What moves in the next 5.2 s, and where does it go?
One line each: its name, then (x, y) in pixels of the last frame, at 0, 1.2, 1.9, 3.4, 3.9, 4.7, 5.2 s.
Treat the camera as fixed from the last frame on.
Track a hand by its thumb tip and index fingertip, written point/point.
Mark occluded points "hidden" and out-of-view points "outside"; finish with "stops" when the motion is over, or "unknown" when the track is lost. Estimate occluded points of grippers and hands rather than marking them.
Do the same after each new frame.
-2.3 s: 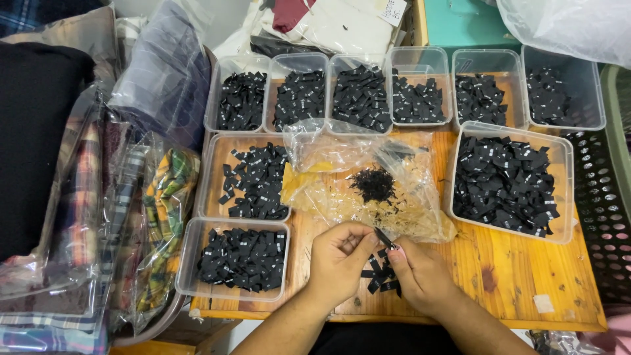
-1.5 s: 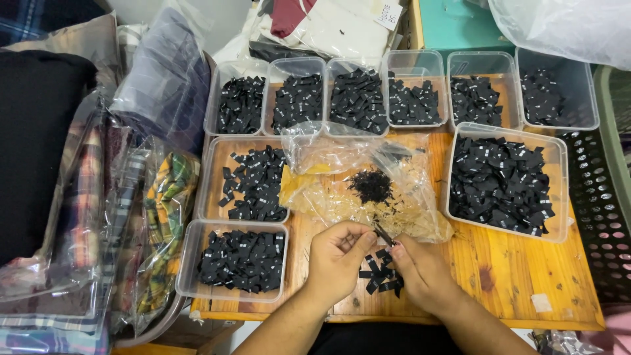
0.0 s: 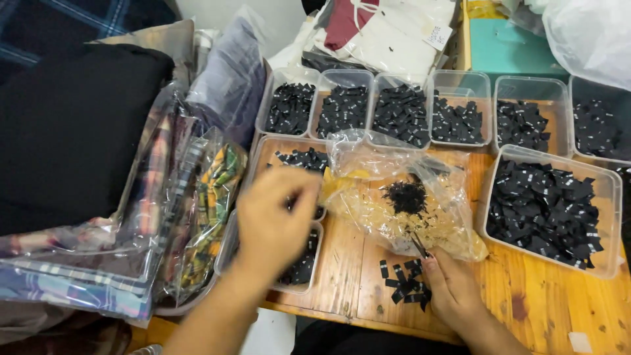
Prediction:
small black fabric label: hidden hidden hidden (414, 235) (406, 231) (400, 227) (403, 231)
left hand: (313, 183)/(322, 186) (314, 150)/(317, 131) (384, 271)/(386, 253) (407, 237)/(416, 230) (399, 233)/(409, 228) (396, 228)/(402, 221) (395, 229)/(405, 223)

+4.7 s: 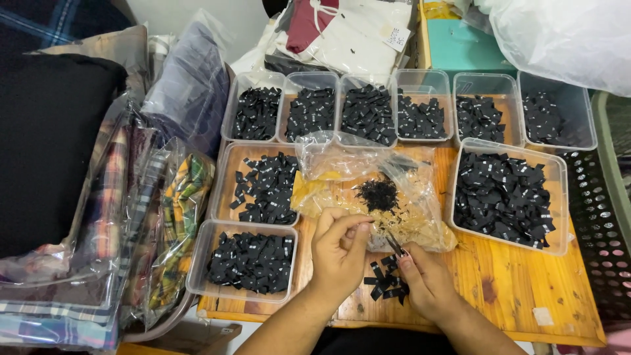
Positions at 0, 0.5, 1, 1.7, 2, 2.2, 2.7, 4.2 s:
left hand: (367, 226)/(373, 218) (367, 227)/(376, 220) (376, 232)/(378, 217) (377, 232)/(380, 224) (376, 233)/(378, 225) (374, 233)/(377, 226) (376, 232)/(378, 223) (379, 236)/(383, 227)

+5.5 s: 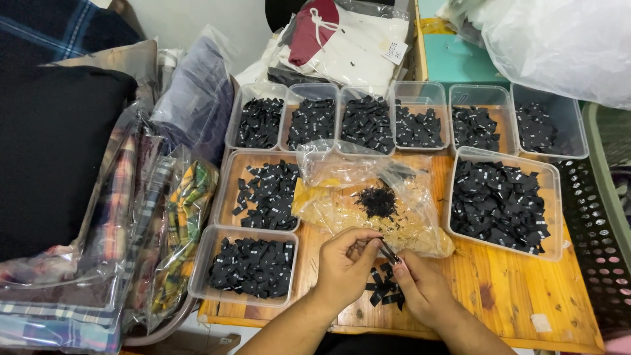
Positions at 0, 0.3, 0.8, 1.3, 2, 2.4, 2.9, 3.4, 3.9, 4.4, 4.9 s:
right hand: (397, 267)/(397, 277) (397, 267)/(395, 275) (397, 266)/(396, 275) (395, 267)/(394, 274) (395, 267)/(396, 276) (396, 266)/(392, 270) (401, 264)/(394, 264) (400, 263)/(395, 267) (397, 264)/(395, 271) stops

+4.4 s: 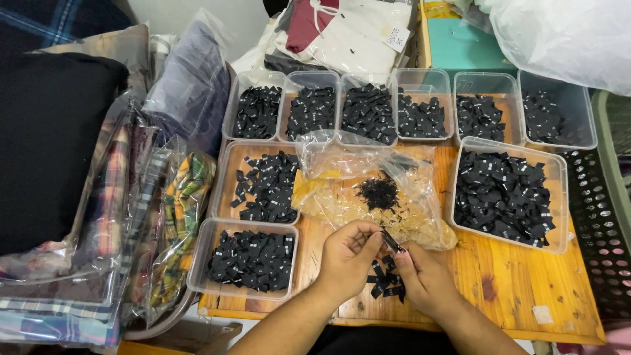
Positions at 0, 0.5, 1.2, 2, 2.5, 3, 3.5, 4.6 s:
left hand: (381, 236)/(385, 236) (382, 237)/(385, 238) (382, 238)/(386, 237) (384, 240)/(386, 242) (383, 239)/(385, 241) (383, 238)/(386, 243) (382, 238)/(385, 240) (378, 234)/(378, 219)

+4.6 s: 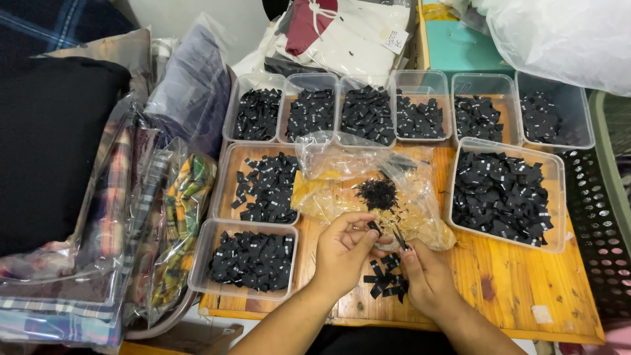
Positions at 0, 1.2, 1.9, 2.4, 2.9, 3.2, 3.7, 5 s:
right hand: (408, 253)/(406, 270) (396, 256)/(393, 261) stops

